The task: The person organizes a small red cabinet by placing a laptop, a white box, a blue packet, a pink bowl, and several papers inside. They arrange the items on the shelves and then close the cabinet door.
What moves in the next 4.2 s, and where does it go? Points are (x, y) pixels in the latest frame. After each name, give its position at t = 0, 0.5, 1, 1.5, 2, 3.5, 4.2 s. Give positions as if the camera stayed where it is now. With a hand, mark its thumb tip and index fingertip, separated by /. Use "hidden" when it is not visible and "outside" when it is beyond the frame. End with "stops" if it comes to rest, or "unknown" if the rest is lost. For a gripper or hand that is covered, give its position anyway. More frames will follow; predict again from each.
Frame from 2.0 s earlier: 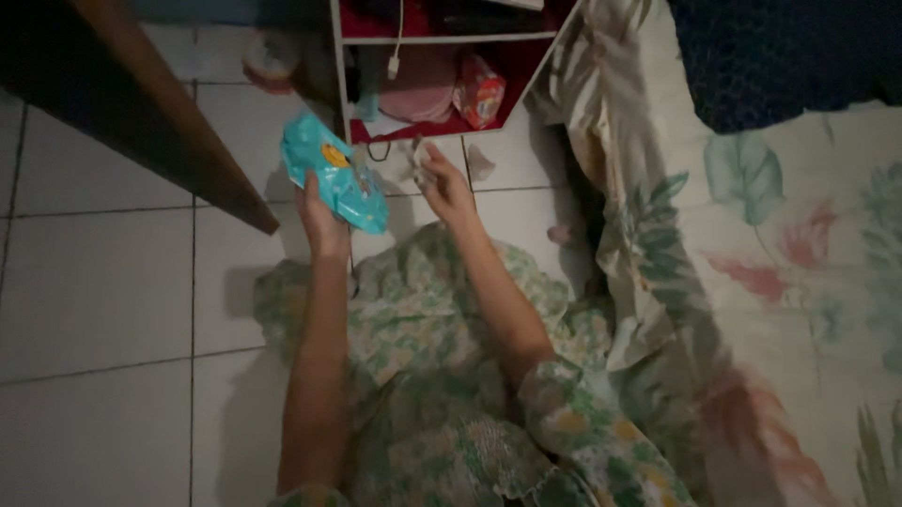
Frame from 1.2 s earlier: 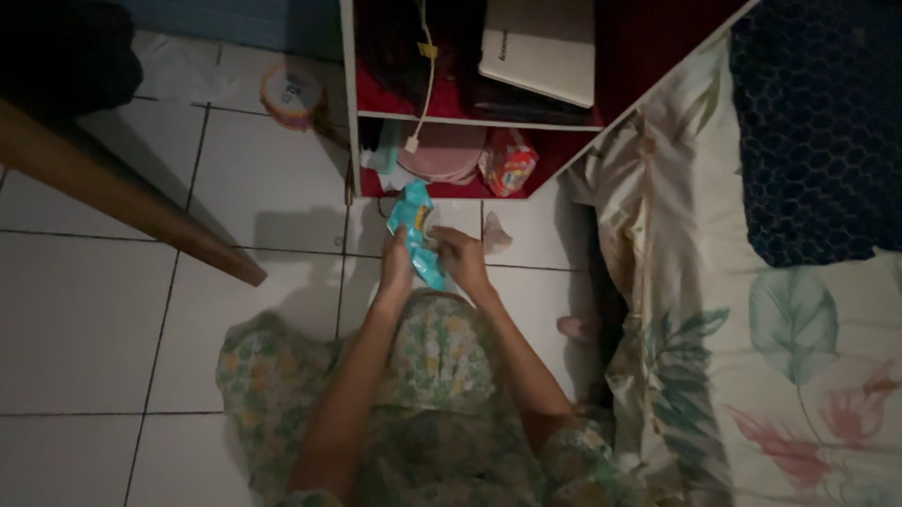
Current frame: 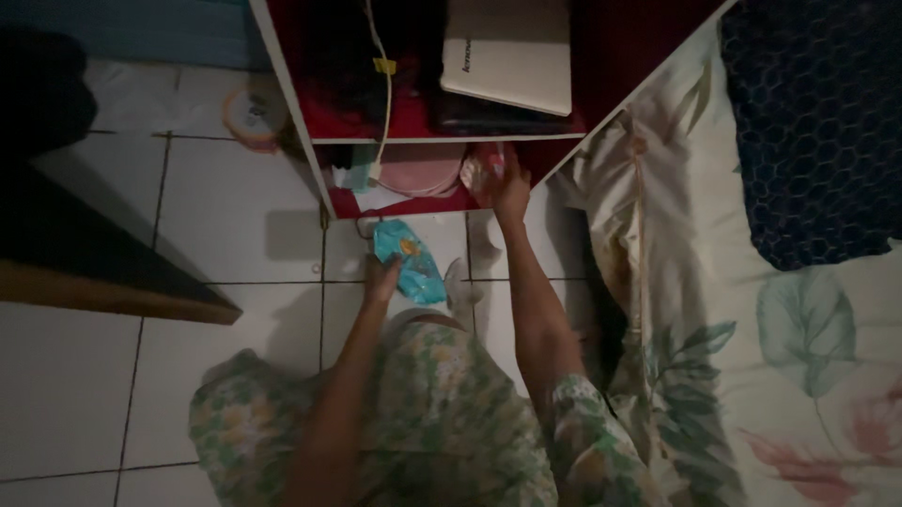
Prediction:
turquoise wipes packet: (409, 261) (391, 272) stops
red-orange plastic packet: (486, 172) (486, 239) (484, 256) (460, 273) (378, 252) (393, 295) (395, 255)
round pink case: (420, 169) (420, 169) (420, 169) (420, 169) (419, 172) (474, 262) (457, 255)
left hand: (401, 253)/(381, 251) (464, 246)/(430, 201) (453, 234)/(455, 220) (451, 274)/(431, 227) (358, 259)/(344, 242) (420, 319)/(388, 266) (350, 258)/(371, 236)
right hand: (496, 168)/(510, 145) (511, 253)/(512, 250) (491, 263)/(520, 224) (481, 271)/(482, 260) (445, 174)/(442, 173) (511, 307)/(513, 298) (538, 329)/(556, 275)

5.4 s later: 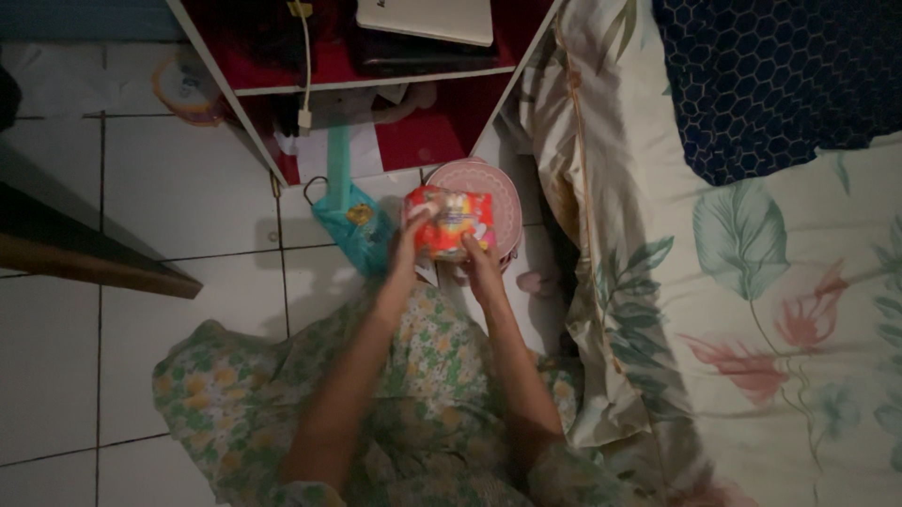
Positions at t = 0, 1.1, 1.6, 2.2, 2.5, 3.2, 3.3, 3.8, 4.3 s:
red-orange plastic packet: (451, 224) (486, 206) stops
mint green comb: (338, 163) (341, 152) (392, 211) (400, 224) (404, 230) stops
white paper sheets: (345, 152) (345, 152) (345, 152) (328, 146) (346, 143) (330, 188) (325, 186) (327, 193) (361, 222)
white paper sheet: hidden hidden hidden hidden (313, 128) hidden hidden hidden (381, 156)
left hand: (423, 213)/(417, 204) (311, 234)/(314, 228) (308, 216)/(315, 205) (298, 210)/(304, 190) (315, 214)/(313, 190) (343, 210)/(344, 196) (345, 207)/(343, 193) (341, 212)/(317, 177) (353, 218)/(347, 200)
right hand: (471, 236)/(477, 222) (350, 180)/(348, 177) (439, 239)/(443, 237) (375, 147)/(369, 142) (399, 176)/(394, 163) (409, 150)/(405, 152) (396, 111)/(392, 112) (400, 117)/(394, 110) (425, 190)/(428, 195)

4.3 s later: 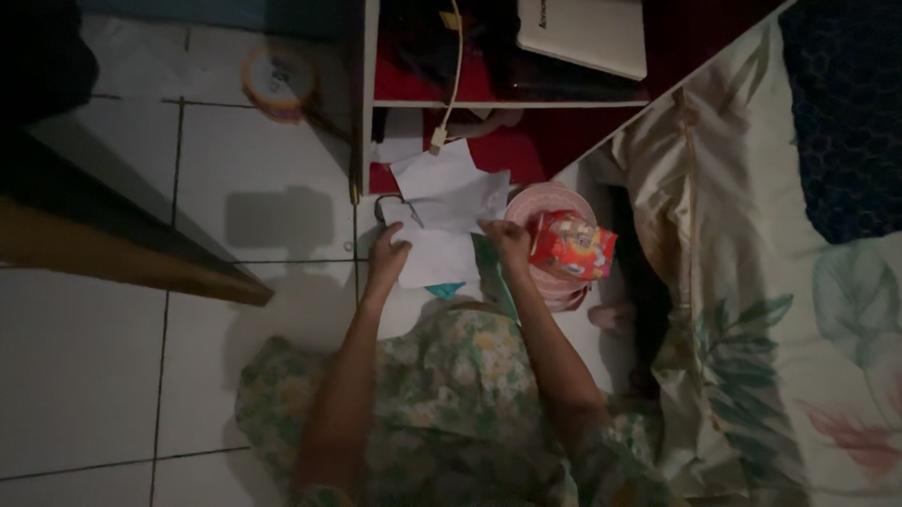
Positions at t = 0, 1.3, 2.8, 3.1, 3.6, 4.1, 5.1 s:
white paper sheets: (435, 256) (431, 237) (428, 241) (423, 248) (417, 240) (432, 243) (429, 240)
white paper sheet: (451, 187) (491, 209) hidden hidden hidden hidden hidden
small white paper sheet: (399, 135) (399, 135) (399, 135) (399, 135) (401, 137) (454, 154) hidden
left hand: (408, 246)/(402, 225) (414, 237)/(411, 230) (393, 231)/(409, 229) (408, 251)/(409, 241) (414, 243)/(406, 224) (414, 248)/(416, 220) (412, 244)/(388, 197)
right hand: (486, 225)/(488, 230) (517, 233)/(535, 214) (433, 273)/(434, 250) (429, 241)/(430, 233) (404, 144)/(405, 149) (480, 166)/(483, 165) (448, 137)/(446, 136)

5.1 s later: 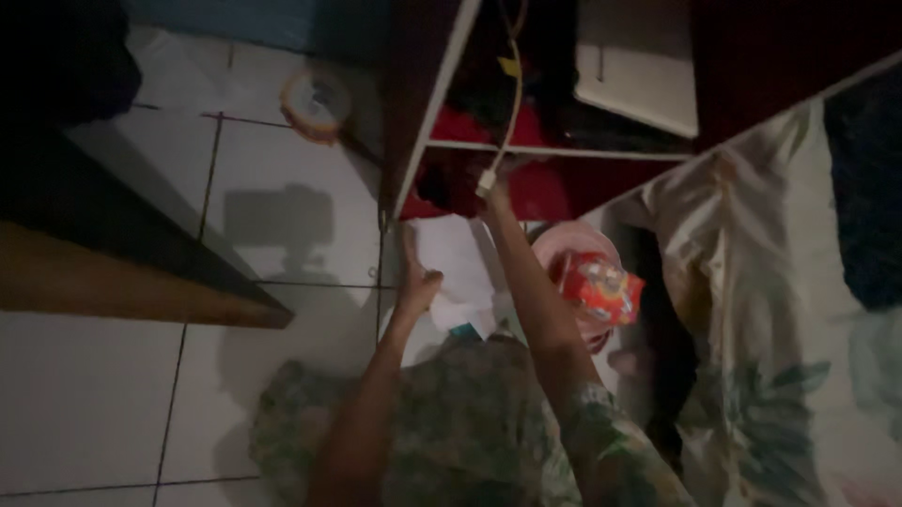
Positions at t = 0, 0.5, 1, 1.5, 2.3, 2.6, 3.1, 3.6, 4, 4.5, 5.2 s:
red-orange plastic packet: (600, 289) (600, 289) (600, 289) (600, 289) (564, 271) (553, 274) (620, 290) (612, 293) (638, 316) stops
white paper sheets: (454, 270) (455, 265) (466, 269) (453, 268) (476, 261) (479, 260) (473, 260) (476, 260) (462, 258) (458, 251) (464, 261)
white folded pad: hidden hidden (471, 164) (606, 287) (581, 262) (569, 267) (633, 293) (632, 294) (670, 314) stops
small white box: hidden hidden hidden hidden (539, 157) (539, 157) (539, 157) (539, 157) (539, 157) (536, 168) (532, 183)
left hand: (436, 273)/(415, 226) (447, 269)/(426, 224) (445, 272)/(454, 251) (435, 285)/(443, 270) (463, 283)/(467, 268) (467, 284)/(469, 266) (463, 287)/(460, 266) (465, 285)/(464, 264) (447, 280)/(447, 260) (443, 266)/(442, 248) (449, 261)/(447, 249)
right hand: (473, 167)/(471, 166) (446, 124)/(444, 121) (499, 167)/(496, 154) (625, 309)/(636, 297) (557, 296)/(591, 262) (553, 299)/(580, 262) (602, 309)/(645, 304) (605, 303)/(639, 288) (598, 307)/(623, 285) (511, 149)/(514, 133) (530, 212)/(524, 204)

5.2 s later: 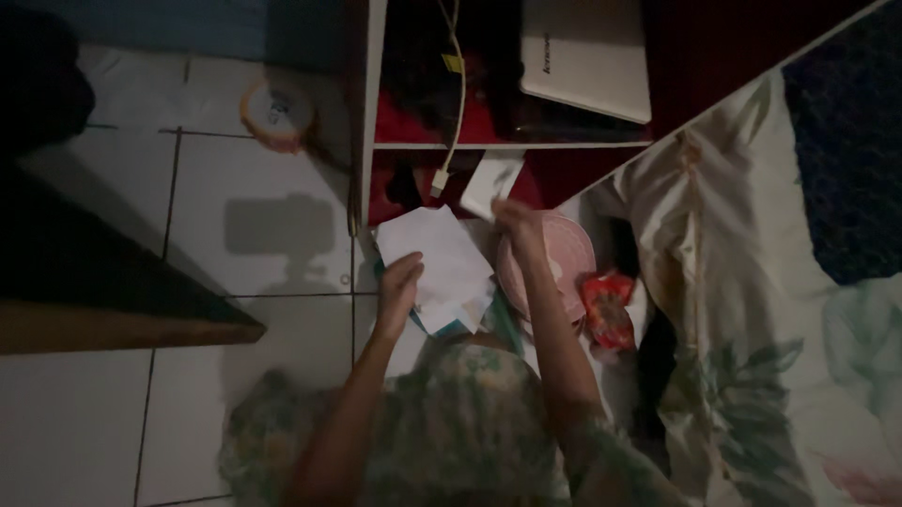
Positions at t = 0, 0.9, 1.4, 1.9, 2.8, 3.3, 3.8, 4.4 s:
white paper sheets: (435, 265) (442, 303) (454, 291) (444, 331) (422, 323) (420, 323) (434, 328) (443, 336)
small white box: (492, 184) (416, 257) (413, 261) (429, 304) (368, 260) (361, 245) (383, 253) (400, 278)
pink illustrated paper: hidden hidden hidden (430, 257) (423, 275) (423, 269) (437, 274) (446, 287)
black hair clips: (403, 189) (403, 189) (403, 189) (403, 189) (416, 192) (425, 179) (465, 215) (532, 275)
left hand: (419, 265)/(418, 253) (425, 268)/(405, 235) (421, 272)/(428, 263) (404, 273)/(420, 267) (389, 281)/(389, 257) (392, 280)/(390, 255) (401, 285)/(405, 264) (406, 295)/(411, 268)
right hand: (501, 212)/(495, 204) (471, 117)/(464, 116) (484, 132)/(482, 132) (473, 303)/(466, 284) (409, 211)/(426, 204) (427, 170)/(437, 165) (420, 162)/(423, 155) (551, 292)/(532, 272)

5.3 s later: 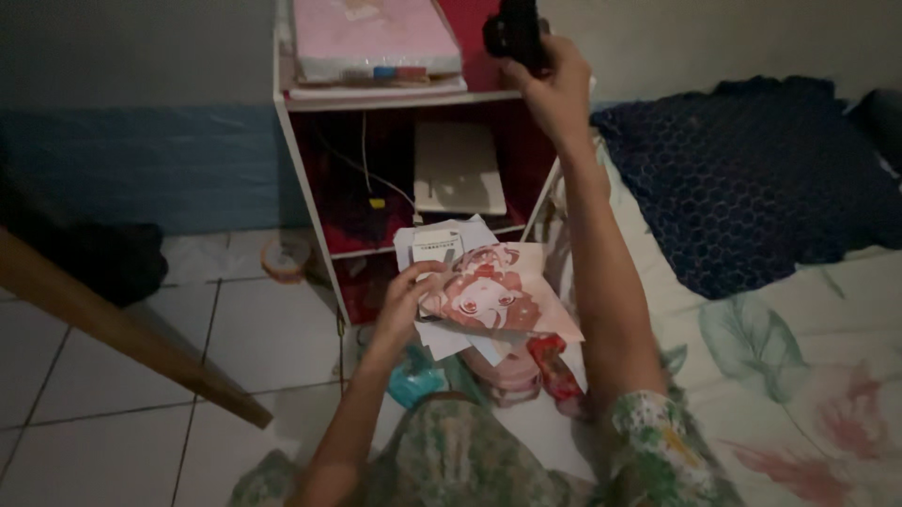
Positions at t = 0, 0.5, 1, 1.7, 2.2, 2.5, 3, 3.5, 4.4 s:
white paper sheets: (454, 282) (462, 252) (457, 250) (443, 274) (351, 351) (331, 365) (365, 375) (398, 362) (396, 363)
small white box: (435, 251) (438, 221) (432, 219) (417, 275) (361, 367) (325, 383) hidden hidden hidden
pink illustrated paper: (493, 292) (500, 266) (497, 259) (468, 327) (425, 350) (370, 374) (370, 363) stops
black hair clips: (516, 34) (499, 22) (550, 72) hidden hidden hidden hidden hidden hidden
left hand: (431, 282)/(442, 271) (437, 255)/(447, 244) (434, 252)/(443, 241) (420, 311)/(419, 289) (361, 379)/(318, 366) (338, 395)/(299, 387) (353, 371)/(324, 339) (358, 363)/(338, 331) (357, 363)/(337, 334)
right hand: (506, 65)/(530, 43) (501, 48)/(503, 39) (548, 89)/(566, 72) (502, 333)/(506, 292) (448, 365)/(448, 356) (393, 381)/(404, 367) (432, 336)/(429, 334) (388, 287)/(392, 279) (387, 285)/(404, 286)

